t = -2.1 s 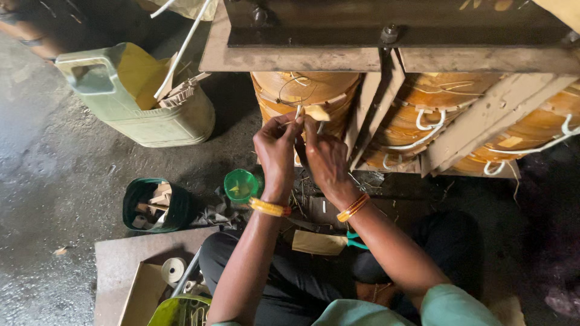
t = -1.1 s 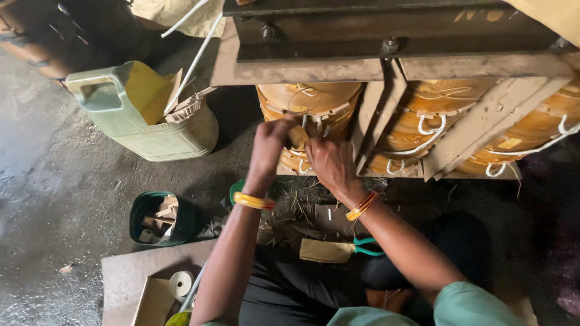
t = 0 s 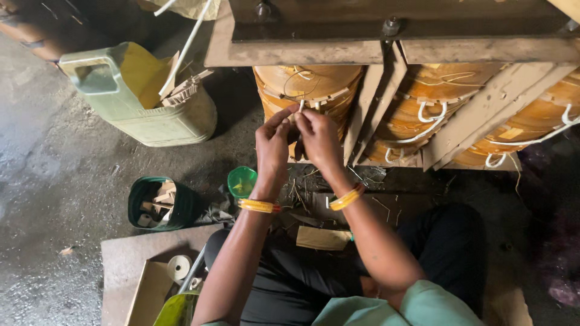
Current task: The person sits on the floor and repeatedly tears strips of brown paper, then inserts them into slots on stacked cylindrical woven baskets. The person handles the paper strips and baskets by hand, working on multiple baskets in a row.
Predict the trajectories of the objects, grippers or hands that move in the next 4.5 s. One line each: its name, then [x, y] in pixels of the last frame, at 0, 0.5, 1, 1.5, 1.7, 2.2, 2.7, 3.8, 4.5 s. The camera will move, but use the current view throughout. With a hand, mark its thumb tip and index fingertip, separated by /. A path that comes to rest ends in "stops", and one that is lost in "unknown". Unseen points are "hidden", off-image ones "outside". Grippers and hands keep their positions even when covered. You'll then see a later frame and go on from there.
small brown paper strip: [297, 125] [288, 113] [298, 114] [307, 114] [313, 112] [305, 112] [306, 108] [284, 123] [299, 121]
left hand: [287, 117]/[297, 108] [294, 113]/[290, 113] [300, 109]/[295, 106] [301, 115]/[305, 113] [302, 111]/[305, 111] [302, 112]/[307, 111] [298, 114]/[306, 112] [298, 119]/[293, 112] [292, 113]/[294, 116]
right hand: [297, 116]/[296, 120] [298, 121]/[292, 124] [296, 128]/[309, 109] [301, 122]/[309, 128] [312, 127]/[326, 106] [306, 113]/[313, 99] [305, 113]/[306, 103] [305, 134]/[304, 121] [304, 123]/[307, 116]

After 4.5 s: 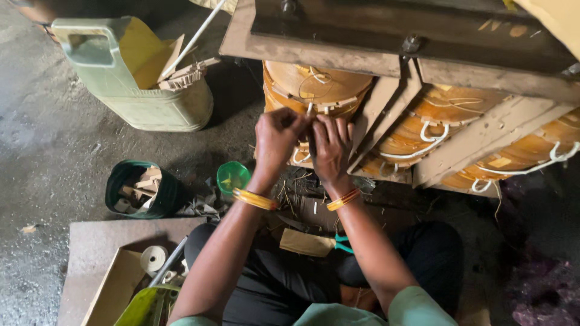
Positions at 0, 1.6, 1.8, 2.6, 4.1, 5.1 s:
folded brown paper strip: [306, 243] [306, 243] [306, 243] [399, 241] [412, 271] [252, 255]
right hand: [311, 126]/[315, 119] [321, 173]/[332, 156] [310, 246]/[316, 230] [434, 250]/[437, 249] [439, 228]/[455, 212] [235, 202]/[213, 181]

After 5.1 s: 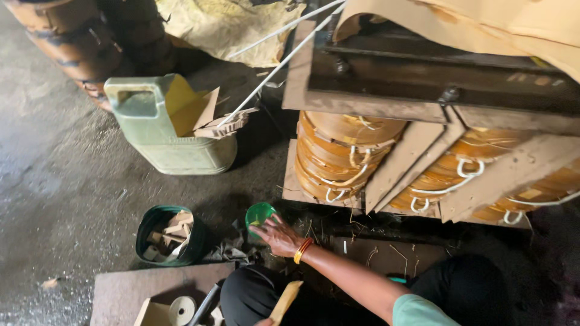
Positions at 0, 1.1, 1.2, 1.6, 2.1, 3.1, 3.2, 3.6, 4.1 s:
folded brown paper strip: [286, 302] [361, 281] [361, 274] [361, 231] [363, 215] [362, 197] [363, 194] [362, 188] [365, 201]
left hand: [274, 302]/[276, 297] [348, 254]/[351, 246] [346, 251]/[346, 242] [342, 207]/[339, 195] [350, 192]/[346, 193] [346, 186]/[343, 183] [349, 189]/[346, 186] [356, 204]/[357, 189] [355, 203]/[350, 195]
right hand: [272, 245]/[251, 224] [376, 253]/[369, 248] [376, 247]/[372, 236] [356, 220]/[356, 217] [354, 208]/[353, 206] [355, 204]/[347, 197] [353, 205]/[347, 199] [356, 198]/[350, 195] [359, 209]/[354, 203]

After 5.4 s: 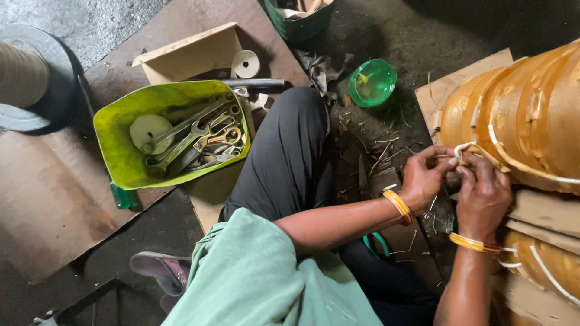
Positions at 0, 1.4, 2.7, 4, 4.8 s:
folded brown paper strip: [485, 157] [485, 158] [474, 154] [472, 149] [471, 136]
left hand: [455, 159]/[456, 153] [479, 154]/[478, 155] [469, 152]/[459, 151] [472, 139]/[477, 143] [465, 124]/[470, 120]
right hand: [468, 167]/[469, 161] [485, 166]/[505, 165] [462, 177]/[476, 152] [474, 145]/[460, 140] [366, 82]/[381, 53]

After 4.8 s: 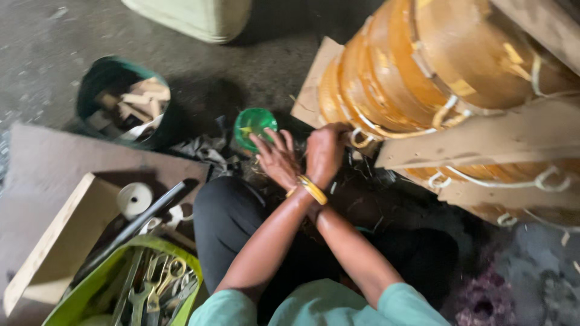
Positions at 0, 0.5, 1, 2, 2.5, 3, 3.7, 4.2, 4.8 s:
folded brown paper strip: [359, 140] [362, 142] [354, 139] [361, 142] [370, 143] [364, 143] [362, 144] [360, 144] [377, 150]
left hand: [348, 135]/[348, 129] [352, 133]/[342, 139] [351, 133]/[346, 139] [364, 144]/[368, 137] [363, 141]/[363, 139] [363, 146]/[362, 139] [365, 147]/[361, 146] [350, 135]/[354, 141] [371, 146]/[353, 147]
right hand: [254, 151]/[246, 126] [273, 171]/[267, 151] [354, 147]/[361, 139] [365, 142]/[368, 136] [369, 169]/[379, 156] [362, 157]/[370, 143] [374, 154]/[374, 144] [370, 143]/[365, 140] [465, 159]/[499, 156]

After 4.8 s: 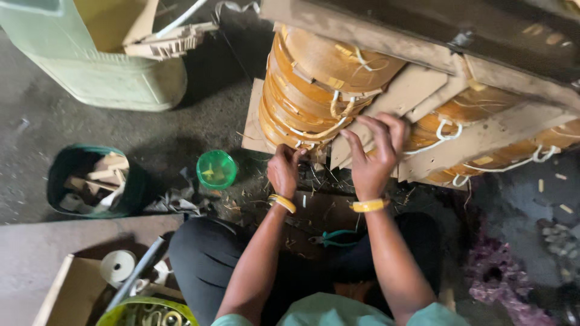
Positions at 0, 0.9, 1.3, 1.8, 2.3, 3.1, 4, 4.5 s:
long brown paper strip: hidden outside outside [579, 248] [414, 266] [417, 255] [451, 259] [453, 265]
curled brown paper piece: hidden hidden hidden hidden hidden [324, 244] [341, 222] [341, 222]
left hand: [303, 150]/[291, 156] outside outside [509, 220]/[541, 211] [404, 262]/[408, 244] [403, 243]/[392, 245] [423, 251]/[434, 249] [429, 259]/[427, 257]
right hand: [344, 130]/[361, 120] outside outside outside [450, 267]/[447, 263] [459, 255]/[456, 251] [479, 268]/[476, 263] [483, 273]/[476, 268]

